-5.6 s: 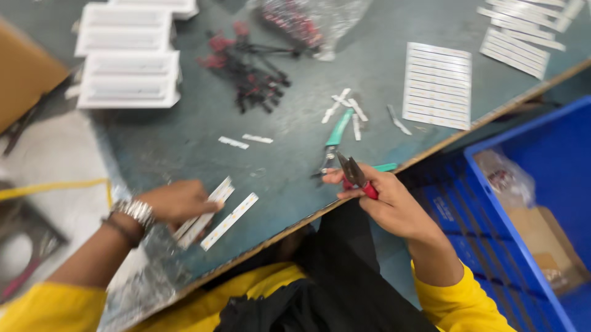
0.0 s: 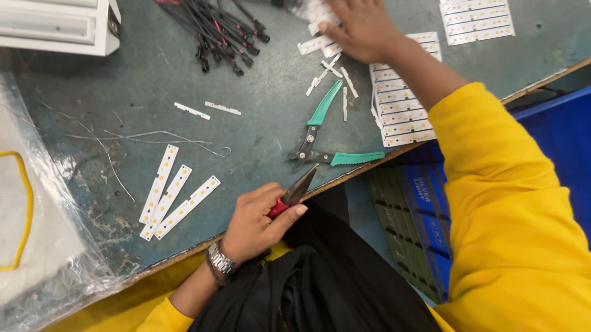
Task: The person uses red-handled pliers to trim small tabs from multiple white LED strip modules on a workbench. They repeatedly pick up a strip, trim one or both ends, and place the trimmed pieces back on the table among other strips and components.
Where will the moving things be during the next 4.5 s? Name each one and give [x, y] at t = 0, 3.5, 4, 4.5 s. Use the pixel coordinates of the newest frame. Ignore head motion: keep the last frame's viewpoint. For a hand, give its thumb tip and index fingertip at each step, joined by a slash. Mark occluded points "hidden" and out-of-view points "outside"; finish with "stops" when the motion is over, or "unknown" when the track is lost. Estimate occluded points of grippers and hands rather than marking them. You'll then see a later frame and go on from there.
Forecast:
red-handled pliers: [290, 198] hidden hidden [260, 162]
three-strip white LED panel: hidden outside outside [585, 25]
white LED strip: hidden [535, 17] [502, 34] [474, 46]
pile of white LED strips: [321, 28] [293, 23] stops
right hand: [322, 30]/outside outside outside [520, 15]/[548, 6]

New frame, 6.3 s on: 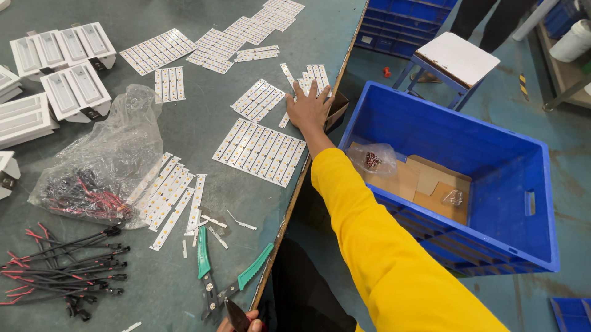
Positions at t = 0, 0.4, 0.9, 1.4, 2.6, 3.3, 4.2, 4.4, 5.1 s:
red-handled pliers: [238, 319] [240, 328] [248, 321] [249, 320] [269, 318] [267, 327] [272, 325] stops
three-strip white LED panel: [318, 77] [316, 76] [319, 77] [325, 79] [199, 230] [159, 303] stops
white LED strip: [284, 119] [286, 118] [295, 110] [295, 110] [295, 110] [295, 110] [295, 110] [295, 110] [295, 115]
white LED strip: [288, 76] [287, 76] [290, 89] stops
left hand: [258, 315]/[251, 312] [257, 326]/[250, 319] [265, 315]/[259, 309] [266, 314]/[259, 308] [284, 322]/[273, 319] [280, 329]/[271, 324] [285, 323]/[276, 318] stops
right hand: [286, 95]/[296, 82] [286, 91]/[295, 76] [315, 69]/[348, 58] [314, 80]/[339, 61] [228, 199]/[212, 185] [192, 233]/[169, 224] [308, 96]/[299, 90] [320, 83]/[314, 71] [298, 118]/[295, 110]

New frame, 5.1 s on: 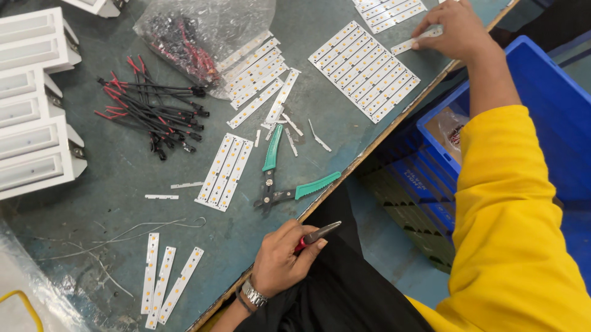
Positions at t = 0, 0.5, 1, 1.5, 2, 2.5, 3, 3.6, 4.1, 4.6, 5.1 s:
red-handled pliers: [311, 238] [334, 232] [342, 247] [321, 249] [297, 259] [295, 259] [296, 258] [295, 263] stops
white LED strip: [415, 41] [288, 95] [144, 264] [116, 287] [116, 291] stops
white LED strip: [448, 19] [448, 19] [448, 19] [448, 19] [448, 19] [448, 19] [451, 24] [466, 28] [476, 39] [478, 39] [482, 35]
white LED strip: [457, 13] [457, 13] [457, 13] [457, 13] [457, 13] [457, 13] [459, 7] [470, 15] [478, 21] [478, 23] [481, 16]
left hand: [323, 242]/[316, 231] [340, 244]/[330, 235] [339, 262]/[332, 251] [322, 266]/[316, 256] [310, 268]/[303, 257] [310, 266]/[300, 258] [311, 265]/[301, 254] [310, 268]/[301, 259] stops
right hand: [415, 46]/[418, 34] [314, 72]/[315, 57] [142, 251]/[136, 255] [135, 233]/[118, 243] outside outside [438, 4]/outside [456, 24]/[489, 12] [468, 31]/[484, 32] [469, 29]/[474, 37] [475, 25]/[470, 33]

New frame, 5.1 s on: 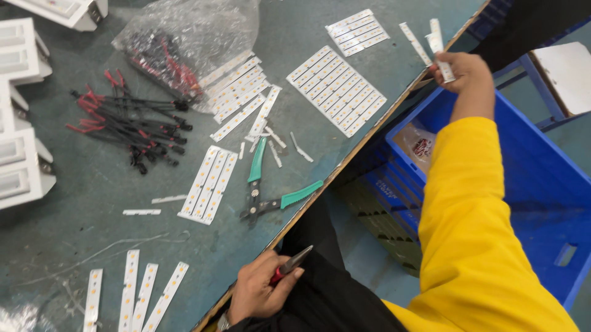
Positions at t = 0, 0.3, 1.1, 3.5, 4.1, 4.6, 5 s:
red-handled pliers: [287, 267] [294, 265] [262, 281] [204, 315] outside outside outside
white LED strip: [440, 57] [382, 57] [166, 176] [154, 210] stops
white LED strip: [438, 41] [365, 33] [146, 184] [128, 196] stops
white LED strip: [416, 43] [416, 43] [416, 43] hidden [224, 237] [216, 241] [193, 256]
left hand: [299, 272]/[292, 262] [305, 273]/[296, 264] [278, 290]/[264, 287] [221, 325]/[221, 323] outside outside outside/[107, 330]
right hand: [433, 49]/[429, 56] [379, 59]/[376, 55] [175, 174]/[174, 167] [403, 111]/[403, 109] [263, 232]/[263, 219] [254, 239]/[253, 217] [227, 279]/[213, 259]

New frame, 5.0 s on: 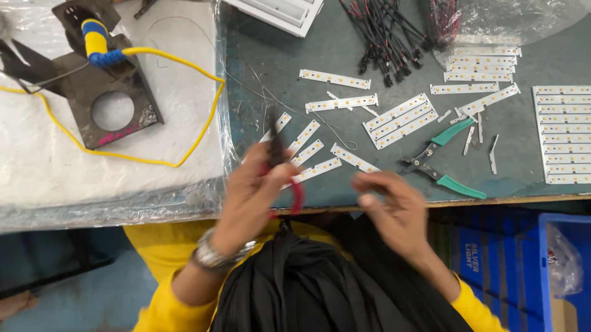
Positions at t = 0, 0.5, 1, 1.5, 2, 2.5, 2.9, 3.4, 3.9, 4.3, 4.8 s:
red-handled pliers: [278, 161] [499, 224] [455, 255] [424, 268] [448, 267] [384, 262] [385, 262] [389, 267] [393, 252] [394, 254] [400, 233]
white LED strip: [356, 160] [381, 183] [377, 189] [402, 195] [371, 231] [362, 235] [359, 232] [364, 236] [368, 229] [369, 228] [359, 214]
left hand: [287, 170]/[291, 156] [389, 188]/[388, 171] [377, 196]/[372, 187] [396, 203]/[401, 189] [367, 238]/[373, 221] [357, 240]/[362, 224] [355, 235]/[356, 233] [360, 240]/[363, 239] [366, 234]/[366, 228] [366, 233]/[366, 228] [357, 215]/[360, 213]
right hand: [366, 197]/[365, 175] [466, 227]/[473, 202] [450, 272]/[442, 230] [419, 283]/[408, 251] [424, 307]/[423, 251] [385, 292]/[372, 256] [388, 290]/[376, 263] [394, 295]/[384, 278] [395, 273]/[393, 261] [397, 274]/[393, 261] [401, 265]/[394, 245]

